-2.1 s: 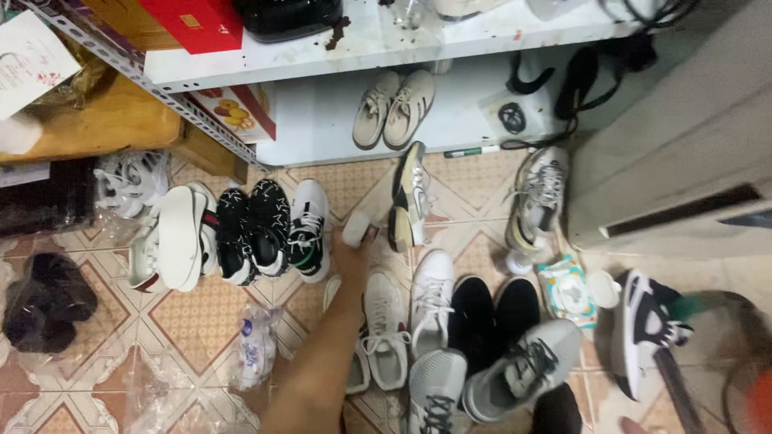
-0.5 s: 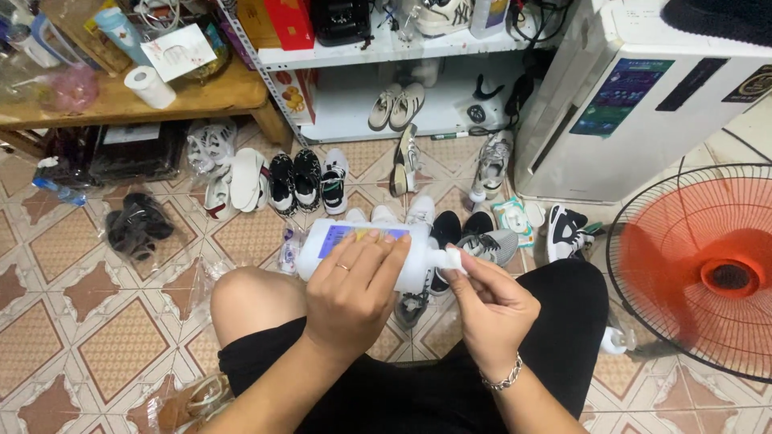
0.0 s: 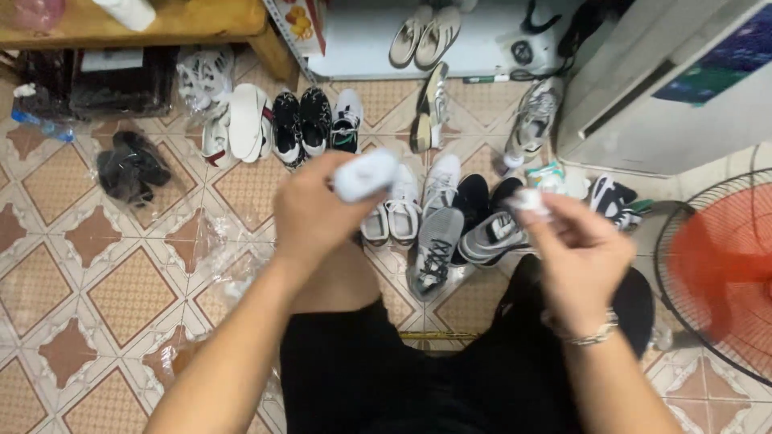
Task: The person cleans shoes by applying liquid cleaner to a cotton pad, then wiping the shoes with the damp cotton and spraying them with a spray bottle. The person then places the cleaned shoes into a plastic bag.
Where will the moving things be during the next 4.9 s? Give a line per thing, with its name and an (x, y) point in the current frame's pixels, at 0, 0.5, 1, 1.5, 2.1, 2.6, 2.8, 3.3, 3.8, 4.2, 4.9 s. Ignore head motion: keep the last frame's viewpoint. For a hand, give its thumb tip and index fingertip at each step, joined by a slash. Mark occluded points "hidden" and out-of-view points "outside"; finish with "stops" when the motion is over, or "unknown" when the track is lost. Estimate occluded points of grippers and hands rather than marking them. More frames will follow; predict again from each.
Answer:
white cleaner bottle with purple label: (365, 176) (318, 224) (331, 211) (316, 206) stops
white cotton pad: (528, 203) (508, 251) (497, 238) (522, 251) (548, 245) (607, 206) (660, 286) (551, 306) (503, 298) (497, 300) (493, 301)
gray Nike sneaker with dark laces: (435, 252) (435, 252) (435, 252) (435, 252) (417, 233) (436, 215) (411, 245) (415, 306) (420, 309) (422, 306) (417, 303)
left hand: (381, 193)/(357, 163) (329, 224)/(314, 217) (339, 214)/(316, 189) (426, 284)/(422, 275) (442, 289)/(422, 274) (434, 256)/(432, 230) (393, 312)/(385, 270) (392, 341)/(392, 322) (394, 338)/(389, 329) (393, 335)/(389, 322) (386, 334)/(378, 330)
right hand: (523, 213)/(533, 196) (510, 256)/(508, 241) (500, 248)/(498, 231) (522, 259)/(519, 244) (541, 249)/(545, 230) (602, 224)/(619, 200) (641, 294)/(671, 271) (547, 312)/(553, 291) (503, 302)/(506, 289) (497, 301)/(500, 294) (491, 297)/(492, 294)

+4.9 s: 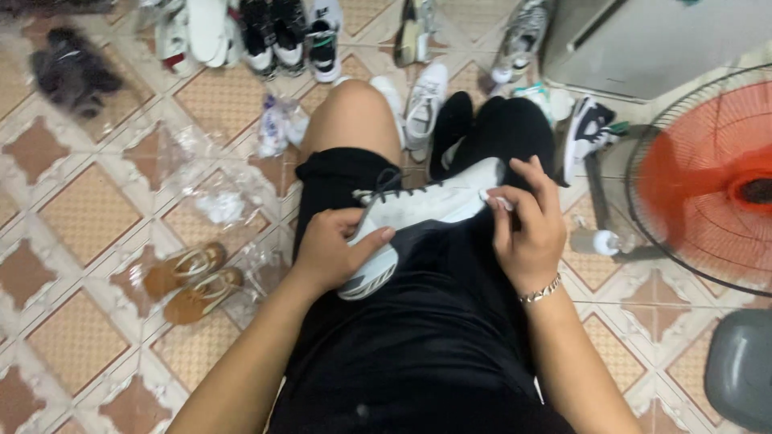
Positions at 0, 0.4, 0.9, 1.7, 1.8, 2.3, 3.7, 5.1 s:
white cotton pad: (496, 200) (521, 201) (520, 260) (530, 272) (528, 272) (573, 281) (594, 233) (564, 245)
gray Nike sneaker with dark laces: (413, 219) (429, 219) (472, 227) (488, 239) (489, 239) (514, 238) (511, 210) (485, 235)
left hand: (389, 235)/(379, 235) (375, 237)/(382, 226) (458, 256)/(449, 221) (486, 272)/(478, 247) (486, 273)/(479, 249) (509, 291)/(531, 243) (524, 232)/(524, 207) (521, 231)/(509, 229)
right hand: (493, 197)/(496, 193) (514, 203)/(515, 199) (515, 261)/(518, 246) (517, 279)/(514, 266) (517, 275)/(516, 264) (564, 281)/(561, 271) (582, 232)/(583, 225) (553, 242)/(553, 237)

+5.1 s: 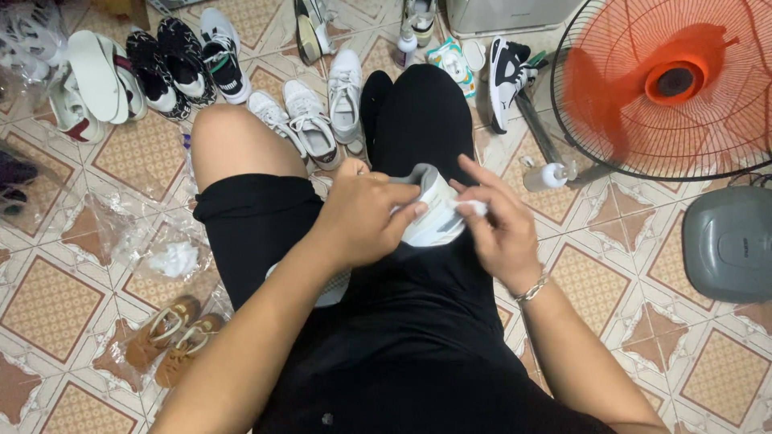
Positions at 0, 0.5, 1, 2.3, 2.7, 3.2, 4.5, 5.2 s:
white cotton pad: (470, 209) (461, 217) (462, 217) (475, 195) (473, 239) (436, 282) (482, 165) (485, 196)
gray Nike sneaker with dark laces: (404, 219) (399, 219) (394, 220) (371, 218) (377, 216) (395, 199) (375, 229) (366, 247)
left hand: (422, 210)/(415, 210) (418, 202)/(412, 207) (414, 197)/(411, 202) (325, 289)/(303, 236) (356, 284)/(350, 250) (402, 267)/(374, 205) (312, 306)/(337, 295) (424, 291)/(376, 274)
right hand: (459, 209)/(458, 204) (451, 217)/(447, 210) (455, 211)/(453, 207) (464, 194)/(468, 190) (471, 225)/(476, 220) (426, 264)/(424, 260) (478, 163)/(479, 157) (479, 194)/(483, 187)

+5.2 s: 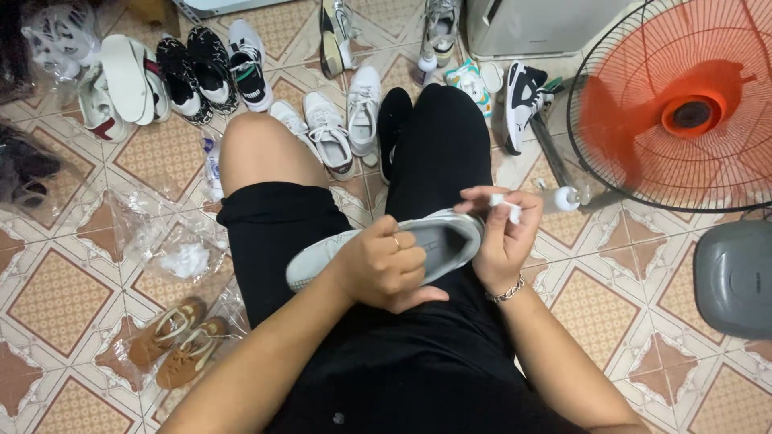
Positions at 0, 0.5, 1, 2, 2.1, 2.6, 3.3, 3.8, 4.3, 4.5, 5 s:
white cotton pad: (505, 207) (450, 283) (431, 266) (605, 377) (638, 397) (549, 237) hidden hidden hidden hidden hidden
gray Nike sneaker with dark laces: (386, 251) (376, 253) (377, 239) (423, 323) (385, 285) (362, 230) (397, 160) (413, 131) (396, 140) (375, 91) (354, 113)
white spray bottle: (560, 200) (560, 200) (560, 200) (560, 200) (560, 200) (560, 200) (527, 205) (551, 248) (526, 252) (543, 207) hidden
left hand: (441, 297)/(395, 278) (402, 280)/(387, 278) (411, 295)/(395, 262) (385, 304)/(358, 302) (383, 294)/(359, 294) (385, 274)/(338, 197) (387, 205)/(378, 126) (408, 156)/(402, 88) (390, 178)/(370, 99) (378, 148)/(331, 58) (378, 148)/(327, 126)
right hand: (500, 205)/(504, 198) (445, 282)/(457, 275) (432, 261)/(438, 264) outside (674, 416)/(625, 356) (540, 223)/(556, 221) (536, 205)/(551, 200) (520, 239)/(524, 196) (484, 219)/(491, 176) (545, 194)/(560, 172) (532, 242)/(543, 242)

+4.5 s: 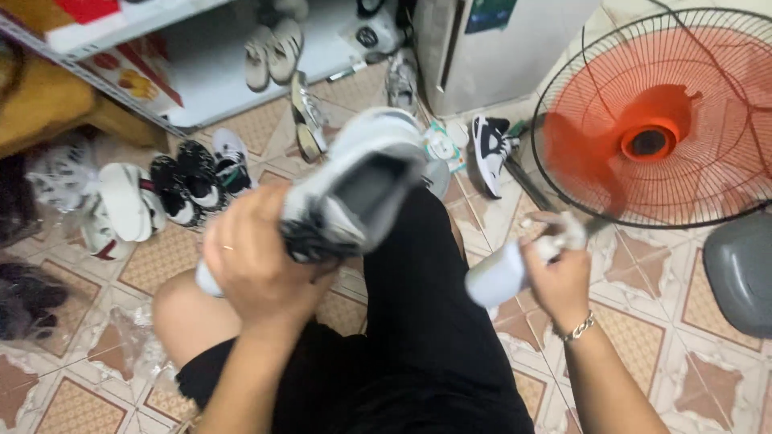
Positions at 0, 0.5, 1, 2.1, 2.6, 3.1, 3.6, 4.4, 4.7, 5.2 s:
white cotton pad: hidden hidden hidden (516, 251) (468, 305) (441, 337) (433, 341) (439, 328) (440, 329) (412, 357)
gray Nike sneaker with dark laces: (332, 199) (337, 192) (354, 207) stops
gray Nike sneaker with dark laces: (435, 178) (435, 178) (420, 186) (341, 337) (352, 357) stops
white spray bottle: (509, 269) hidden hidden hidden hidden (482, 316) stops
left hand: (343, 244)/(286, 187) (362, 222)/(313, 209) (397, 220)/(385, 209) (320, 357)/(317, 334) (324, 381)/(312, 371) (328, 384)/(311, 373) (326, 382)/(310, 372) (331, 379)/(308, 370) stops
right hand: (518, 248)/(529, 225) (536, 281)/(548, 279) (524, 330)/(531, 327) (505, 252)/(507, 238) (459, 303)/(458, 294) (435, 329)/(427, 327) (422, 338)/(420, 338) (428, 330)/(421, 328) (427, 332)/(422, 327) (411, 347)/(406, 349)

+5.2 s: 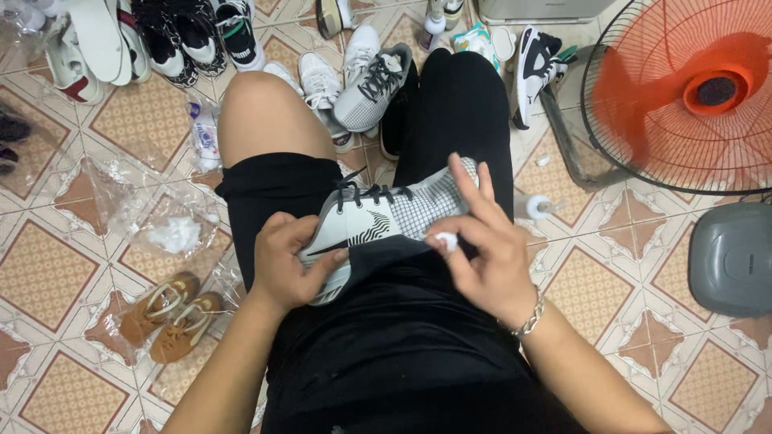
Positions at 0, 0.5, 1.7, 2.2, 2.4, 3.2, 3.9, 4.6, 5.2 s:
white cotton pad: (445, 241) (478, 218) (502, 187) (474, 219) (473, 221) (485, 209) (504, 197) (542, 267) (522, 260)
gray Nike sneaker with dark laces: (386, 225) (386, 226) (386, 226) (386, 225) (384, 228) (387, 226) (385, 235) (457, 236) (432, 227)
left hand: (347, 255)/(322, 245) (345, 257)/(326, 240) (341, 263)/(322, 247) (340, 261)/(321, 243) (341, 261)/(322, 243) (343, 259)/(319, 248) (355, 309)/(318, 245) (483, 314)/(467, 240) (510, 287)/(494, 212)
right hand: (446, 231)/(440, 232) (461, 218)/(456, 214) (484, 189)/(480, 189) (465, 216)/(463, 213) (462, 220)/(459, 216) (462, 215)/(460, 209) (487, 190)/(492, 184) (515, 266)/(515, 254) (521, 257)/(513, 251)

